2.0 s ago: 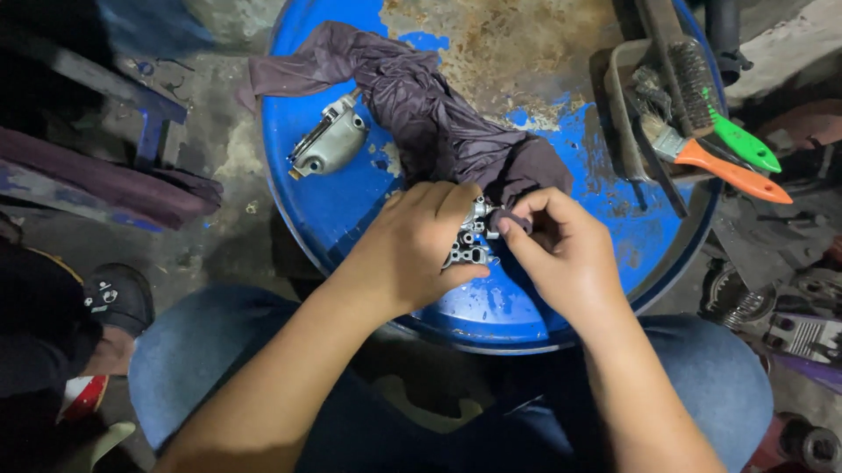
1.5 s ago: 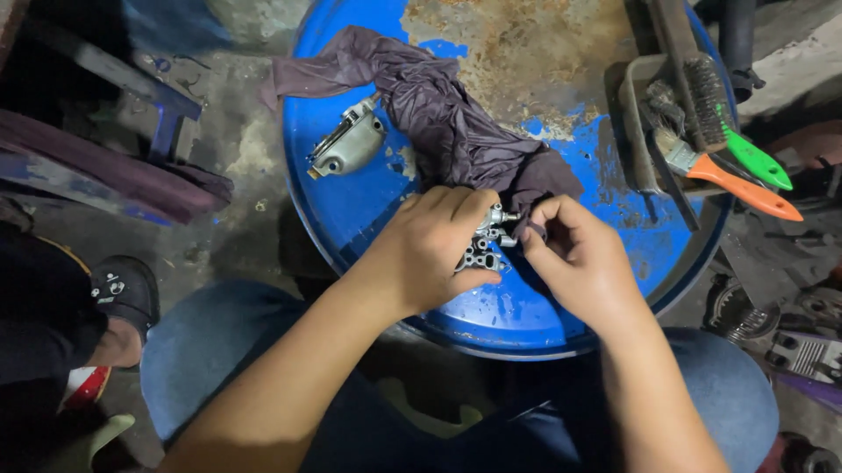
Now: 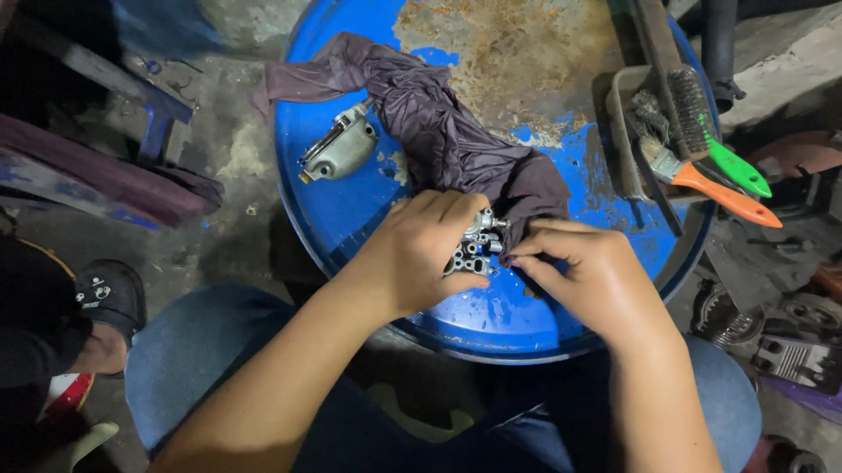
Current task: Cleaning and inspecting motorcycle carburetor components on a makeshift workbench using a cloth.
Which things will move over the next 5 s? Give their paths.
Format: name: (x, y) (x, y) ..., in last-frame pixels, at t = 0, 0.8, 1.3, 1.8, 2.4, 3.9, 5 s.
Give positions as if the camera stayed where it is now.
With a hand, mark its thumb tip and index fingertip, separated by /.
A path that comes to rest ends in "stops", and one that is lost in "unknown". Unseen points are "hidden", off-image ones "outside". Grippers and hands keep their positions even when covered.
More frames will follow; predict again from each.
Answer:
right hand: (516, 260)/(510, 256) (515, 252)/(507, 233) (515, 242)/(504, 250) (511, 239)/(498, 258) (518, 245)/(503, 229) (588, 210)/(599, 209) (510, 260)/(500, 233)

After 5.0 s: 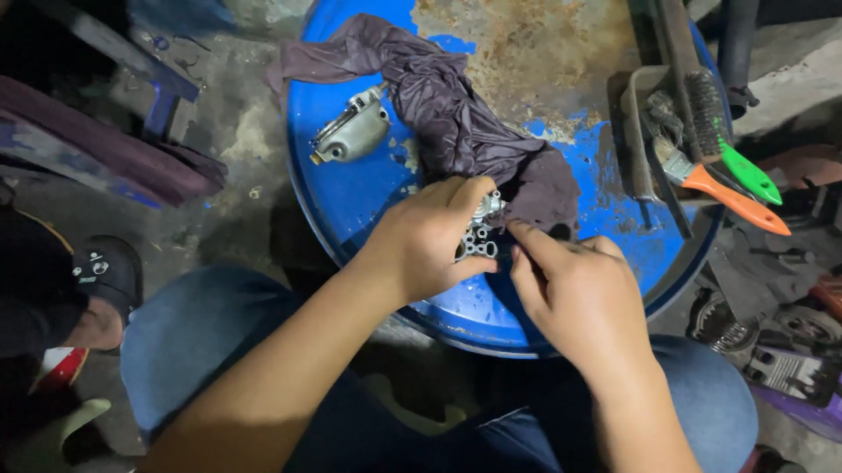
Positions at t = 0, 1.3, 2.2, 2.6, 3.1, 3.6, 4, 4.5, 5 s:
left hand: (496, 271)/(490, 190) (501, 268)/(499, 193) (502, 265)/(507, 184) (494, 275)/(502, 190) (486, 269)/(501, 194) (486, 271)/(503, 192) stops
right hand: (519, 255)/(509, 228) (519, 253)/(506, 222) (629, 198)/(617, 208) (538, 230)/(546, 230) (529, 263)/(518, 253) (521, 258)/(510, 239) (534, 242)/(525, 227) (502, 246)/(501, 237) (505, 246)/(507, 243)

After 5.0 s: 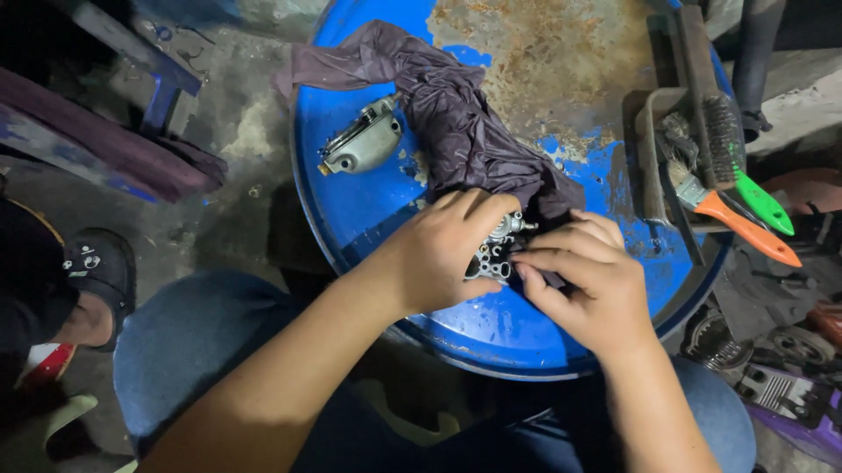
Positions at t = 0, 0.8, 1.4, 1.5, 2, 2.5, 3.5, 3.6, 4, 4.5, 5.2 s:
left hand: (489, 282)/(519, 205) (476, 272)/(515, 202) (486, 283)/(518, 203) (487, 283)/(518, 205) (480, 282)/(517, 205) (487, 284)/(515, 206) (502, 290)/(516, 207) (496, 288)/(517, 206) (500, 296)/(517, 209) (504, 202)/(514, 211) (503, 210)/(507, 225)
right hand: (516, 266)/(518, 263) (479, 280)/(480, 277) (502, 272)/(503, 265) (510, 267)/(510, 260) (507, 268)/(510, 265) (505, 274)/(504, 268) (510, 285)/(505, 275) (510, 281)/(501, 272) (515, 280)/(510, 270) (507, 270)/(500, 265) (487, 285)/(484, 284)

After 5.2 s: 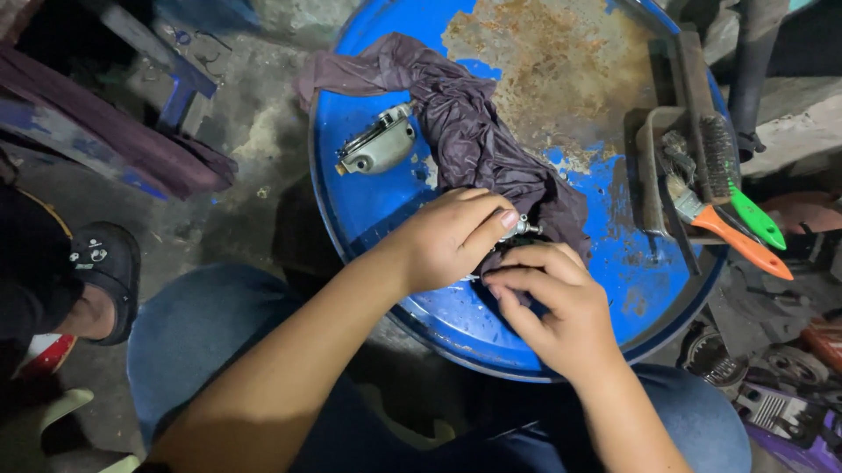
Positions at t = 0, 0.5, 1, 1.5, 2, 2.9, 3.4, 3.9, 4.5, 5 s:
left hand: (512, 213)/(515, 228) (509, 214)/(511, 228) (510, 216)/(512, 223) (512, 216)/(517, 221) (509, 212)/(512, 226) (511, 214)/(512, 228) (511, 212)/(510, 227) (510, 212)/(513, 224) (510, 291)/(529, 207) (515, 264)/(505, 188)
right hand: (494, 284)/(491, 283) (597, 241)/(593, 243) (494, 293)/(495, 277) (490, 292)/(493, 285) (550, 265)/(548, 260) (520, 288)/(523, 290) (548, 272)/(546, 269) (537, 299)/(534, 288) (591, 252)/(595, 252) (528, 290)/(529, 271)

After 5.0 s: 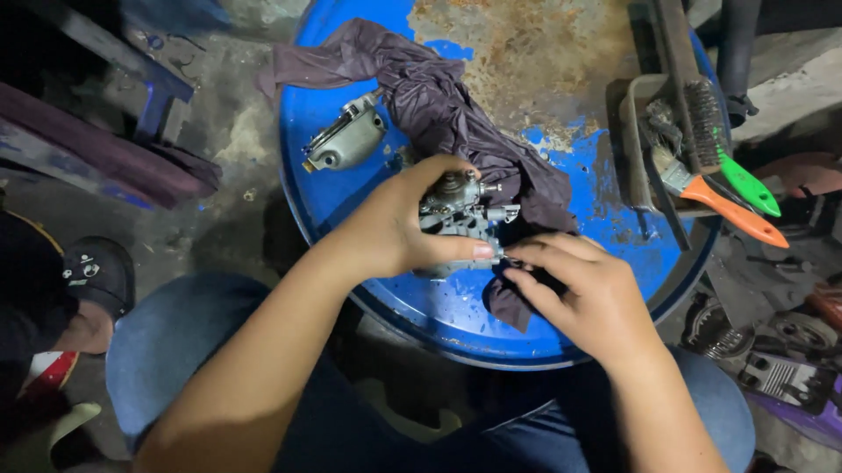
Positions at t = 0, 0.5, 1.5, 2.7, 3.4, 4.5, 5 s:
silver metal carburetor body: (460, 221) (457, 219) (458, 223) (462, 223) (461, 222) (465, 219) (452, 205)
left hand: (489, 253)/(478, 174) (486, 243)/(476, 171) (487, 257)/(479, 181) (494, 248)/(482, 181) (492, 245)/(479, 181) (494, 243)/(478, 178) (468, 176)/(447, 159)
right hand: (507, 278)/(508, 258) (506, 266)/(508, 260) (516, 246)/(512, 255) (516, 249)/(515, 251) (539, 245)/(518, 247) (524, 244)/(519, 257) (491, 303)/(495, 290)

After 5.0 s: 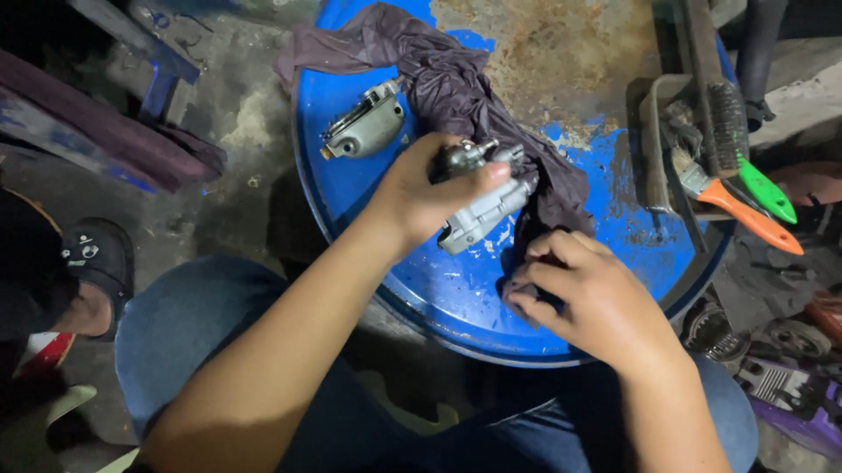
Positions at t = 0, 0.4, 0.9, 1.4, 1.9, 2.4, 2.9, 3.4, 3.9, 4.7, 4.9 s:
silver metal carburetor body: (479, 197) (484, 184) (496, 193) (500, 206) (501, 201) (513, 217) (506, 216) (510, 227) (510, 223) (498, 217) (483, 205)
left hand: (501, 168)/(474, 150) (501, 144)/(471, 150) (530, 166)/(485, 155) (531, 156)/(493, 152) (489, 150)/(492, 162) (514, 142)/(539, 188) (496, 144)/(534, 171) (496, 170)/(559, 190) (491, 164)/(540, 195) (471, 158)/(522, 175) (447, 150)/(512, 168)
right hand: (511, 298)/(516, 285) (600, 224)/(614, 224) (523, 246)/(515, 238) (542, 237)/(541, 229) (501, 278)/(499, 265) (570, 229)/(576, 222) (531, 260)/(530, 255) (550, 256)/(543, 247) (625, 218)/(623, 214) (550, 252)/(545, 245) (511, 277)/(508, 258)

